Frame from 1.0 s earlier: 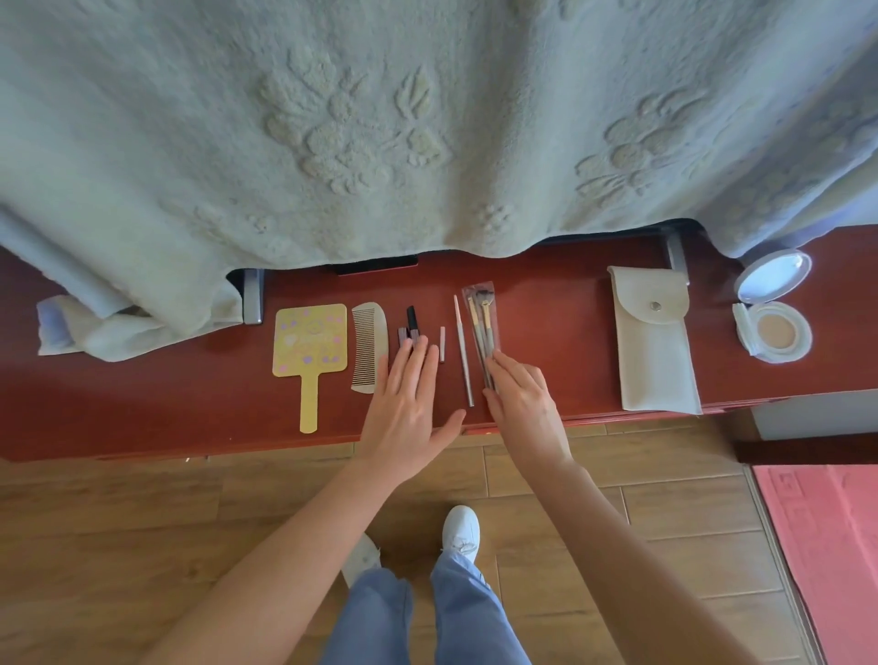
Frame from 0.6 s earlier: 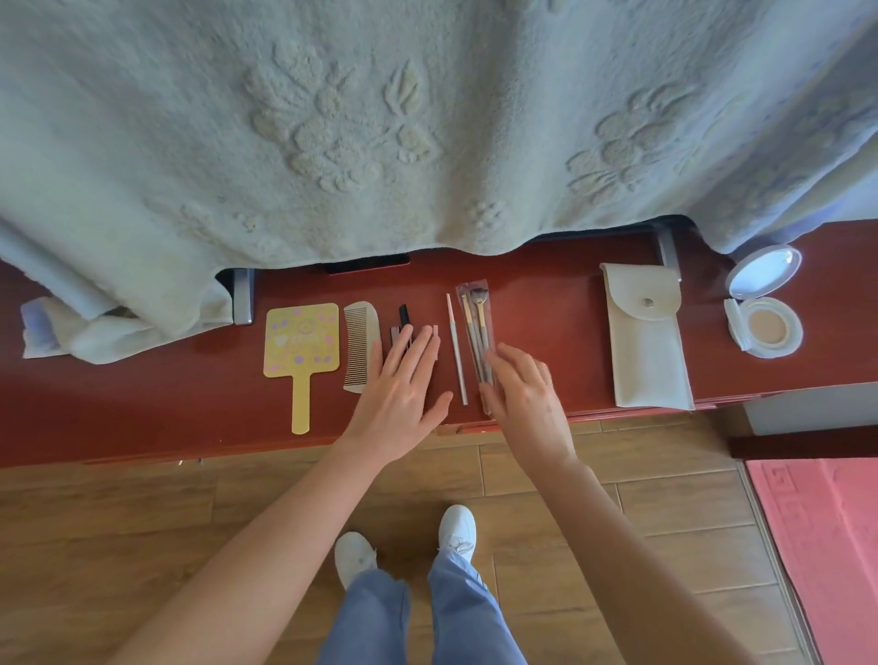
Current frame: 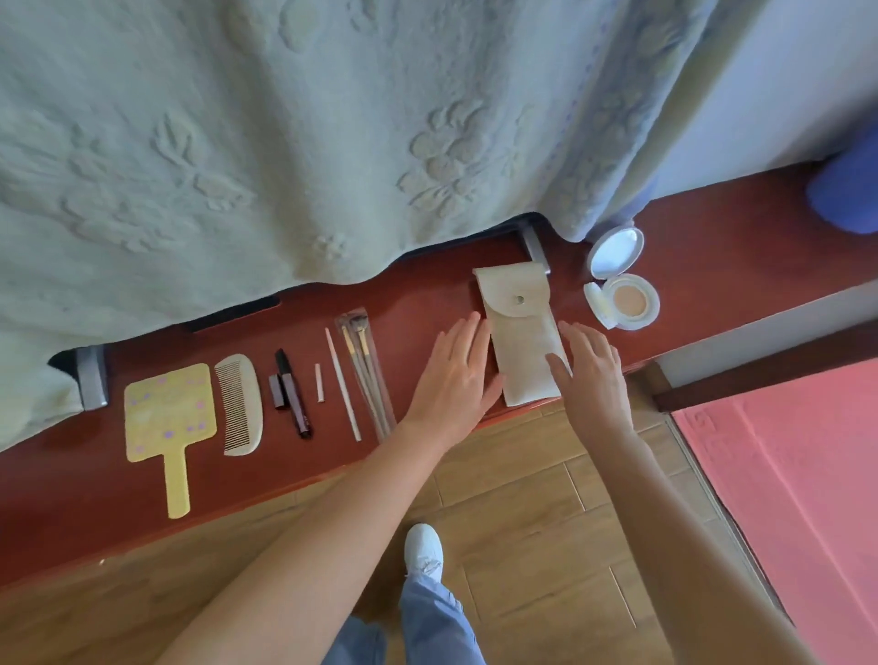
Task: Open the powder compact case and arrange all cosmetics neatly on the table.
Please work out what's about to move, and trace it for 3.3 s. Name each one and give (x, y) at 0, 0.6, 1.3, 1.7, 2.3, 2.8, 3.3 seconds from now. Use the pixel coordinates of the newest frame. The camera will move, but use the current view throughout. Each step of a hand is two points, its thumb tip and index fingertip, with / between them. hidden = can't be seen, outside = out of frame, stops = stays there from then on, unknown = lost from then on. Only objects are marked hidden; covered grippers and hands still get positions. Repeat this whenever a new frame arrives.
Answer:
cream snap-flap pouch: (521, 333) (480, 342) (425, 350) stops
white powder compact case: (623, 285) (623, 285) (623, 285) (623, 285) (623, 288) (558, 310) (507, 316)
left hand: (500, 372)/(480, 326) (475, 383)/(459, 342) (475, 378)/(462, 340) (615, 343)/(592, 282) (604, 337)/(598, 278) (539, 362)/(530, 300) (488, 368)/(472, 307)
right hand: (554, 351)/(566, 320) (515, 365)/(513, 343) (494, 367)/(502, 337) (646, 329)/(655, 310) (656, 306)/(656, 290) (584, 324)/(585, 311) (538, 331)/(536, 314)

